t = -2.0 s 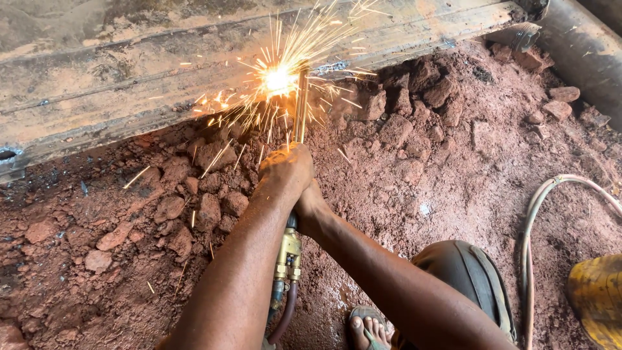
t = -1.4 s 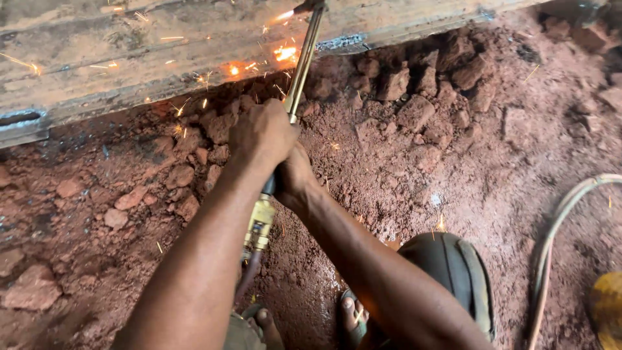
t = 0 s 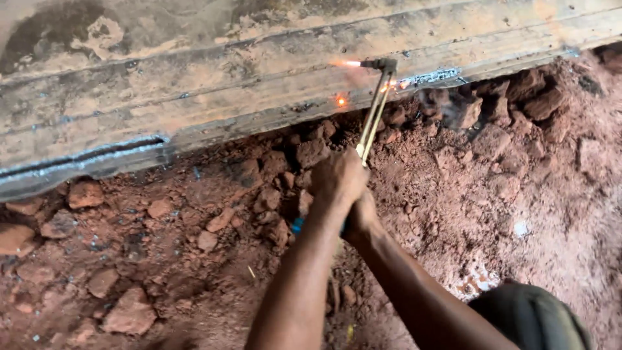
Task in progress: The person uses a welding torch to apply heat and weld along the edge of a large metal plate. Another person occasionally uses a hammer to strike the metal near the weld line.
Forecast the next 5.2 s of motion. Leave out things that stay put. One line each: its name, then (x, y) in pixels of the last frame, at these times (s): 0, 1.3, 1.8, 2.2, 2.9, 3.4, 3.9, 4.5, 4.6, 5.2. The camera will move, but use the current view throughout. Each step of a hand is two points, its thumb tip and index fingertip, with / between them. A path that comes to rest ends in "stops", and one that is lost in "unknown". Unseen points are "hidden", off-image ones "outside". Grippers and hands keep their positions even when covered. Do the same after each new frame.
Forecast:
brass gas welding torch: (357, 167) (373, 199) (353, 184) (387, 197) (377, 184) (375, 181) (391, 180) (396, 167) (392, 175) (372, 181)
left hand: (361, 169)/(353, 172) (380, 194)/(367, 193) (366, 189)/(349, 183) (396, 205)/(385, 195) (389, 185)/(373, 184) (386, 182)/(373, 184) (406, 177)/(397, 165) (397, 173)/(388, 165) (400, 175)/(391, 168) (381, 183)/(369, 188)
right hand: (337, 182)/(327, 184) (366, 226)/(356, 220) (345, 204)/(333, 200) (374, 200)/(356, 198) (371, 188)/(361, 195) (367, 188)/(357, 194) (376, 174)/(366, 181) (382, 166)/(371, 173) (383, 173)/(372, 180) (364, 191)/(356, 198)

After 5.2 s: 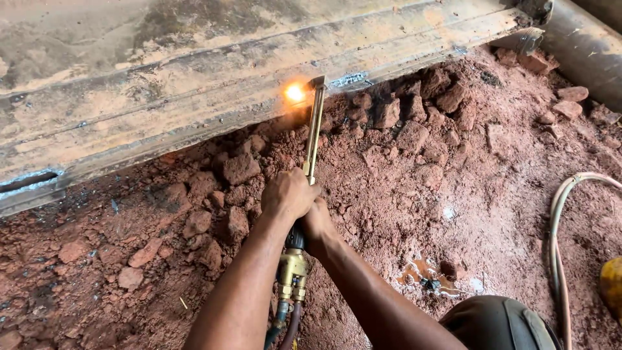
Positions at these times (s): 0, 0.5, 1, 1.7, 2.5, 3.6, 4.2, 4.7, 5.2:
brass gas welding torch: (305, 187) (308, 186) (309, 186) (308, 184) (308, 185) (308, 186) (309, 185) (325, 172) (324, 175)
left hand: (314, 187)/(303, 194) (315, 186)/(304, 189) (316, 185)/(305, 189) (316, 186)/(304, 187) (316, 188)/(305, 189) (317, 186)/(304, 187) (318, 182)/(304, 185) (334, 173)/(323, 170) (336, 176)/(325, 169)
right hand: (299, 198)/(293, 206) (301, 194)/(294, 203) (300, 193)/(294, 201) (300, 194)/(293, 203) (300, 196)/(294, 203) (300, 194)/(293, 202) (298, 191)/(293, 203) (306, 169)/(300, 179) (310, 173)/(303, 183)

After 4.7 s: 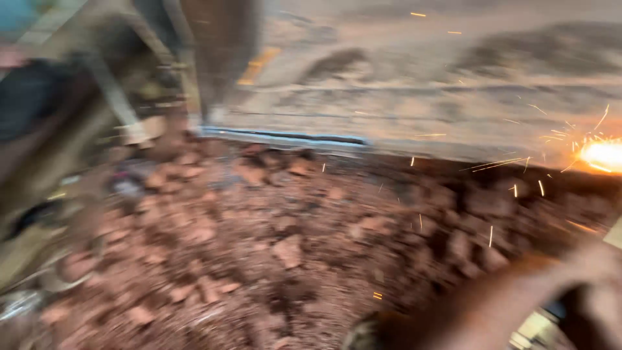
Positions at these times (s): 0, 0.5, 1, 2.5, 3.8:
brass gas welding torch: (595, 261) (590, 263) (553, 261) (549, 259) (547, 258)
left hand: (610, 270)/(590, 258) (611, 276)/(595, 259) (567, 267)/(547, 259) (563, 265)/(540, 254) (561, 265)/(540, 256)
right hand: (568, 242)/(550, 248) (571, 250)/(552, 255) (535, 262)/(518, 268) (533, 260)/(514, 264) (529, 262)/(512, 265)

